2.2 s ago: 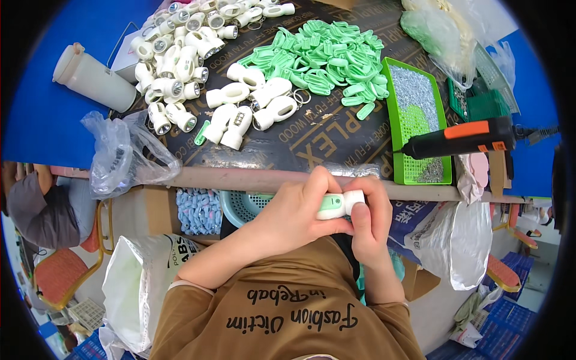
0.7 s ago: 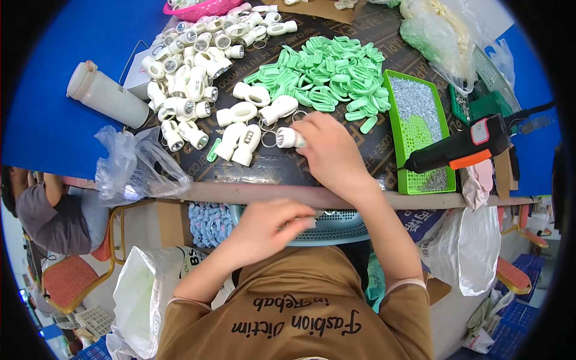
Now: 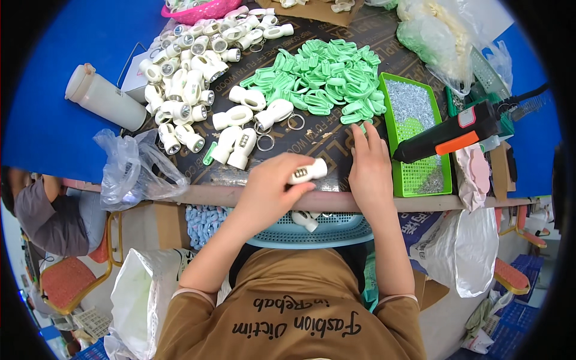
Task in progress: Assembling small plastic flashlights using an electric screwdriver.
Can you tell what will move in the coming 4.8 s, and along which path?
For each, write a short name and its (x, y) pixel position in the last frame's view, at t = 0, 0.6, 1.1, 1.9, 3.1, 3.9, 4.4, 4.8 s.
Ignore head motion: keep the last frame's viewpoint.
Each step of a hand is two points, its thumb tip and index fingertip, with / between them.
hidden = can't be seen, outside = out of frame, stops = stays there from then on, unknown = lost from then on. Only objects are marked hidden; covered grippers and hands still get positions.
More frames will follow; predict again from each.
white flashlight with key ring: (306, 172) (316, 185) (316, 183) (317, 187) (307, 189) (331, 186) stops
green plastic battery cover: (363, 128) (355, 138) (425, 207) (340, 188) (304, 187) (324, 189) stops
black and orange electric screwdriver: (448, 133) (448, 133) (448, 133) (448, 133) (448, 133) (448, 133) (472, 171) (479, 167)
left hand: (309, 185)/(311, 161) (315, 201)/(319, 175) (318, 198)/(321, 174) (314, 204)/(320, 174) (315, 206)/(322, 176) (334, 197)/(340, 174) stops
right hand: (360, 156)/(356, 129) (359, 144)/(366, 132) (421, 206)/(428, 196) (347, 191)/(345, 180) (326, 197)/(314, 185) (453, 170)/(486, 165) (459, 185)/(474, 140) (471, 167)/(483, 130)

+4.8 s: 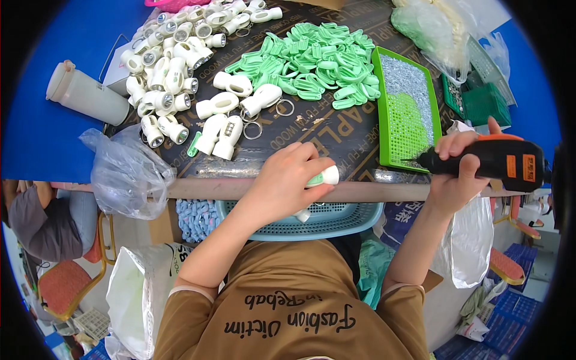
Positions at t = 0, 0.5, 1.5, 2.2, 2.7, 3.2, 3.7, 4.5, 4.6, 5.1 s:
black and orange electric screwdriver: (483, 160) (465, 155) (452, 175) (413, 166) (407, 176) (407, 178) (399, 186) (388, 189) (388, 189) (433, 111)
right hand: (475, 159)/(485, 121) (460, 141)/(459, 121) (512, 250)/(467, 123) (485, 220)/(413, 119) (460, 262)/(395, 132) (476, 248)/(407, 130) (460, 262)/(396, 141) (453, 261)/(401, 154) (456, 260)/(399, 151) (451, 124)/(465, 108)

